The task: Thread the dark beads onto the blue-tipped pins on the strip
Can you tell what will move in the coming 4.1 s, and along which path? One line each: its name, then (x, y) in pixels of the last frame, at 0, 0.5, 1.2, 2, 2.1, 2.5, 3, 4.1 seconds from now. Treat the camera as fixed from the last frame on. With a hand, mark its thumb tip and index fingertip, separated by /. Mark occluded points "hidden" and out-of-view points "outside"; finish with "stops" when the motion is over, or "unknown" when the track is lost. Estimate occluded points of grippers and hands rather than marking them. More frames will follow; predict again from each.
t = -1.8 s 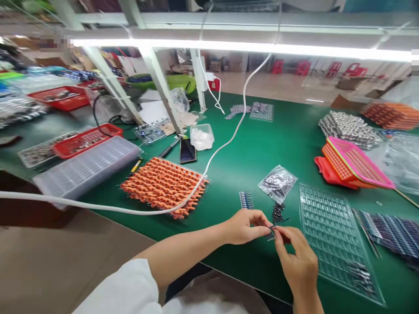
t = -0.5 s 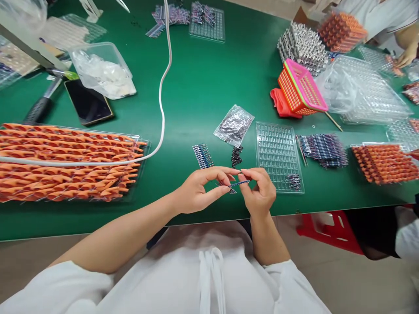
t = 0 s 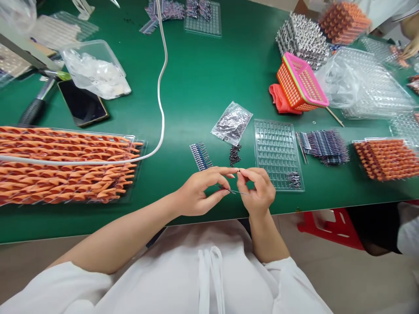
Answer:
strip of blue-tipped pins: (236, 192) (235, 191) (227, 182) stops
left hand: (227, 192)/(230, 193) (227, 193)/(230, 193) (225, 186)/(224, 188) (223, 181)/(219, 183) (223, 181)/(219, 182) (223, 182)/(220, 181) (222, 183)/(220, 182) (224, 184)/(221, 184)

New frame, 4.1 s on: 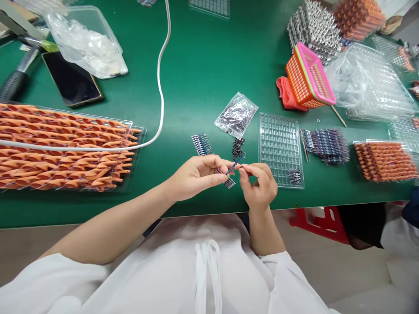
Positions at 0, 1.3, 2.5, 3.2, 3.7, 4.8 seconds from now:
left hand: (229, 177)/(226, 178) (229, 177)/(226, 177) (229, 172)/(224, 172) (230, 167)/(225, 168) (233, 172)/(226, 169) (232, 172)/(227, 170)

